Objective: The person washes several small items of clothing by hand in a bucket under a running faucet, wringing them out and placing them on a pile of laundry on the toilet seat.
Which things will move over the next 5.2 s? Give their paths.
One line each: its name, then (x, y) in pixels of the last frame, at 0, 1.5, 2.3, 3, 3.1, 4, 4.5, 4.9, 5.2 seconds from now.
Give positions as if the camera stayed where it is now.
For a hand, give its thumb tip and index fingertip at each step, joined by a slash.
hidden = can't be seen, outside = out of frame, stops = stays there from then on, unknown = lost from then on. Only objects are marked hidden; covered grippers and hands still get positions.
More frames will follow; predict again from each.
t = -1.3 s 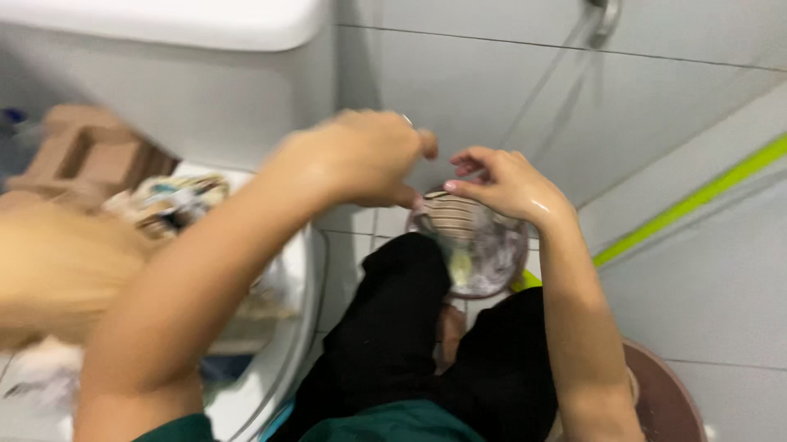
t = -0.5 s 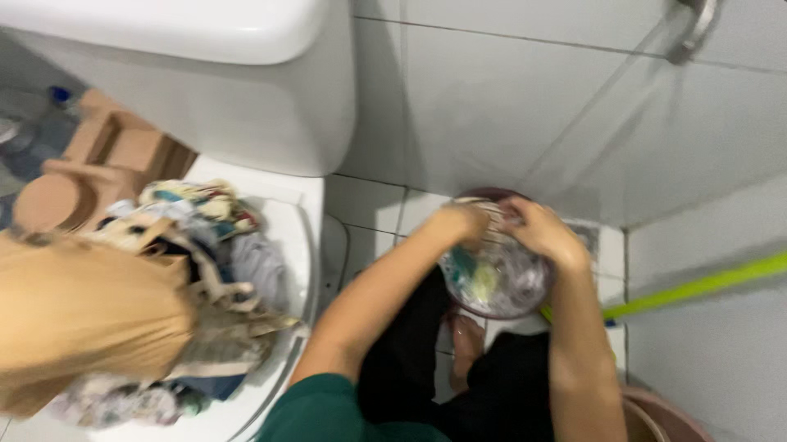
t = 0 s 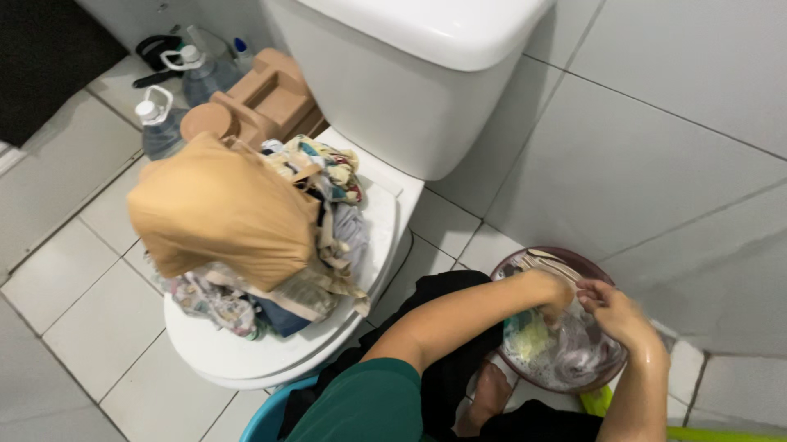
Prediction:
small yellow garment: (531, 335) (695, 288) (646, 298) (690, 294) (698, 289) (693, 295) (690, 290) (681, 289) (710, 321)
left hand: (549, 326)/(544, 313) (668, 301)/(703, 263) (687, 309)/(662, 310) (657, 282)/(662, 273) (665, 273)/(668, 264) (648, 247)/(644, 245) (711, 276)/(704, 270) (661, 233)/(650, 230) (730, 345)/(717, 332)
right hand: (583, 299)/(580, 285) (657, 307)/(668, 298) (672, 305)/(651, 297) (685, 291)/(701, 289) (682, 298)/(697, 295) (708, 329)/(730, 324) (659, 295)/(676, 276) (704, 315)/(682, 308) (726, 316)/(708, 300)

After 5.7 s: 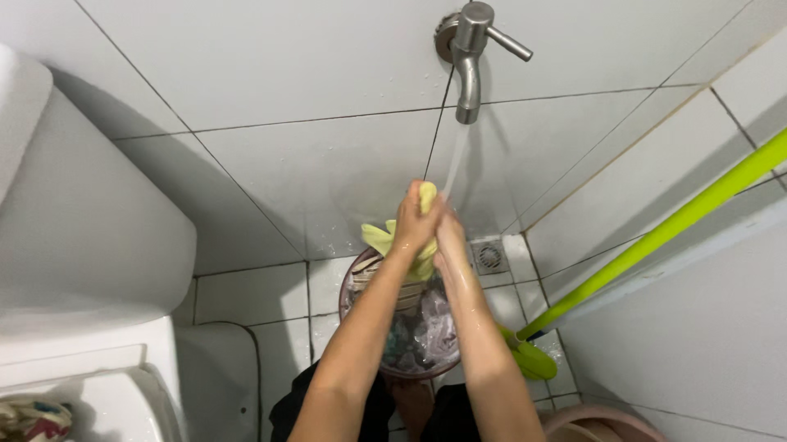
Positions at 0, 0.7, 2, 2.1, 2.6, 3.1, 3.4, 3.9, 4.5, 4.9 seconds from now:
small yellow garment: (416, 233) (444, 208) (439, 244) (435, 241) (429, 234) (432, 241) (436, 221) (443, 199) (408, 218) (439, 203)
left hand: (442, 198)/(430, 188) (400, 197)/(423, 187) (430, 222)/(438, 197) (431, 228)/(434, 205) (404, 205)/(420, 211) (382, 192)/(392, 167) (439, 217)/(431, 179) (446, 187)/(445, 175) (364, 215)/(365, 197) (433, 233)/(430, 204)
right hand: (443, 199)/(429, 200) (494, 197)/(473, 186) (435, 226)/(434, 209) (436, 232)/(437, 215) (464, 232)/(467, 221) (467, 212)/(467, 200) (440, 203)/(455, 171) (417, 243)/(428, 204) (432, 217)/(448, 186) (448, 205)/(463, 169)

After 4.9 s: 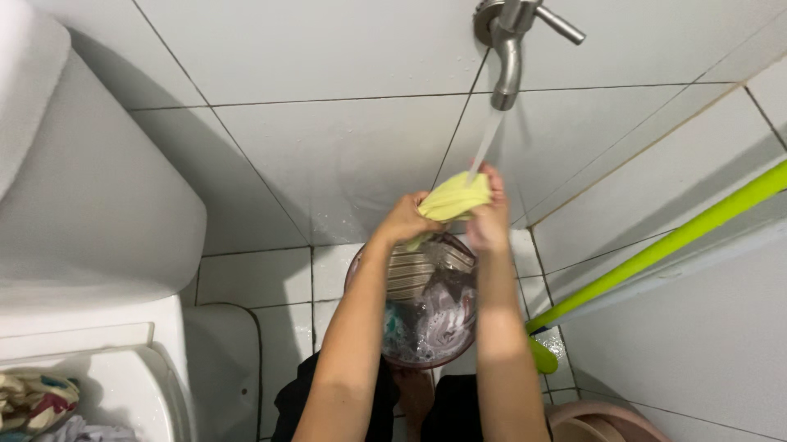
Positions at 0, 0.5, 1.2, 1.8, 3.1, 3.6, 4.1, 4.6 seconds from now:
small yellow garment: (454, 198) (457, 199) (450, 206) (457, 199) hidden (423, 255) outside outside
left hand: (446, 228)/(444, 198) (465, 199)/(464, 175) (424, 166)/(436, 172) (464, 207)/(462, 198) (423, 237)/(432, 217) (432, 276)/(420, 212) outside outside
right hand: (463, 200)/(481, 164) (466, 207)/(451, 183) (458, 215)/(436, 218) (436, 216)/(436, 218) (412, 255)/(430, 203) (422, 268)/(448, 218) outside outside

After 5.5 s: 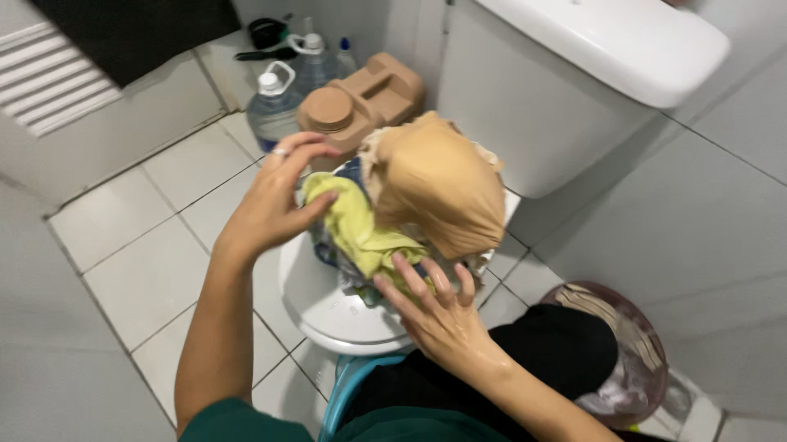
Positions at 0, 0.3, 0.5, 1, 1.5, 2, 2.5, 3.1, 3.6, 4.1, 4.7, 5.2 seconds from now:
small yellow garment: (357, 230) (410, 258) (410, 258) hidden hidden hidden hidden hidden hidden hidden hidden hidden
small pale lilac garment: (619, 393) (619, 393) (619, 393) (619, 393) (599, 410) (705, 349) (740, 338) (748, 327) (746, 309) (740, 326) (752, 322) (730, 336)
left hand: (333, 197)/(335, 155) (446, 255)/(450, 232) (575, 275)/(595, 263) (702, 368)/(696, 359) (585, 422)/(595, 401) (723, 354)/(724, 359) (710, 308)/(738, 307) (763, 308)/(756, 310) (786, 281)/(786, 263) outside/(781, 351) (712, 300)/(711, 311) (742, 300)/(729, 303)
right hand: (410, 308)/(379, 277) (541, 327)/(551, 284) (665, 345)/(689, 310) (730, 384)/(744, 370) (731, 395)/(732, 385) (683, 367)/(720, 351) (753, 338)/(766, 335) (745, 338)/(749, 329) (732, 340)/(720, 334) (723, 333)/(703, 322) outside outside/(772, 344)

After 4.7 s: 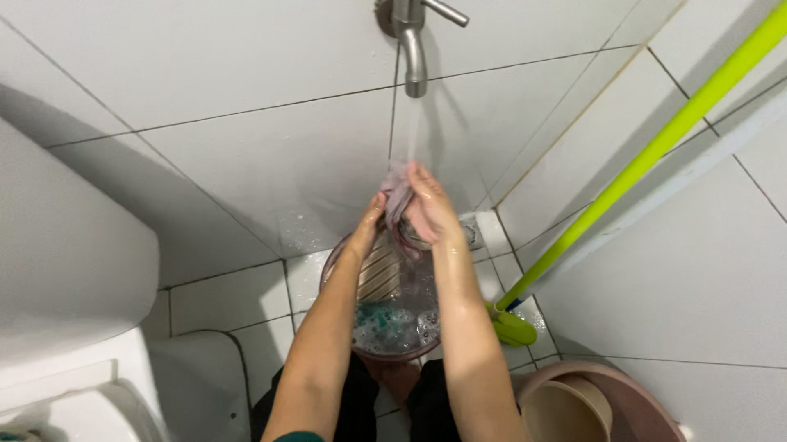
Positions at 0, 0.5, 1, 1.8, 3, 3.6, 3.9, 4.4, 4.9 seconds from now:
small pale lilac garment: (398, 196) (408, 210) (409, 215) (408, 209) (411, 203) (407, 195) (397, 190) (406, 204) (434, 218)
left hand: (376, 194)/(392, 191) (385, 179)/(387, 183) (405, 190)/(400, 204) (380, 175)/(375, 167) (424, 203)/(415, 178) (417, 172)/(407, 155) (375, 163)/(339, 129) (423, 195)/(414, 203) (442, 173)/(431, 176)
right hand: (413, 166)/(396, 166) (437, 181)/(434, 180) (422, 195)/(414, 194) (411, 194)/(421, 197) (415, 177)/(423, 190) (393, 230)/(399, 215) (418, 211)/(419, 195) (426, 199)/(417, 200) (432, 238)/(431, 211)

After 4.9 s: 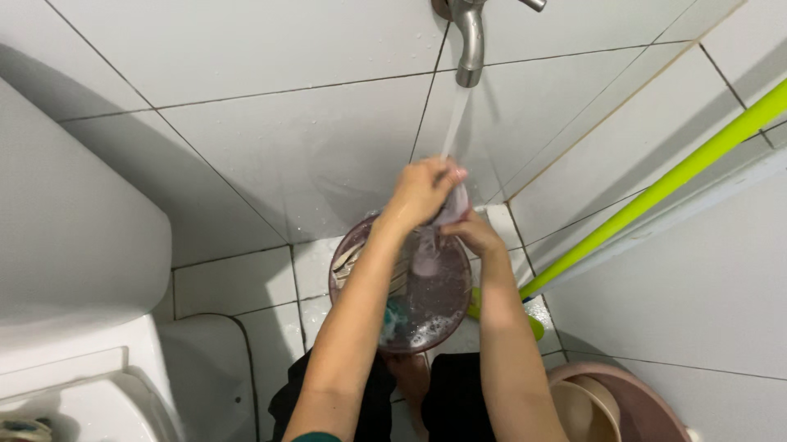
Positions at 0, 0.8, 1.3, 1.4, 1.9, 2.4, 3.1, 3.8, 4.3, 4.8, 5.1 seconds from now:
small pale lilac garment: (448, 209) (417, 195) (417, 187) (426, 187) (406, 218) (421, 210) (409, 225) (396, 241) (416, 194) outside hidden
metal faucet handle: (534, 4) (534, 4) (534, 4) (534, 4) (534, 4) (534, 4) (534, 4) outside outside hidden hidden
left hand: (465, 164)/(451, 166) (409, 230)/(400, 184) (407, 176)/(415, 169) (413, 166)/(414, 182) (387, 207)/(428, 184) (426, 210)/(418, 201) (413, 247)/(415, 237) (419, 30)/outside (425, 148)/(480, 106) outside unknown
right hand: (442, 228)/(442, 200) (427, 193)/(428, 166) (421, 208)/(418, 177) (407, 206)/(415, 179) (420, 222)/(398, 228) (393, 230)/(400, 221) (412, 268)/(420, 253) (413, 251)/(420, 226) (401, 227)/(416, 193) outside/(37, 348) unknown

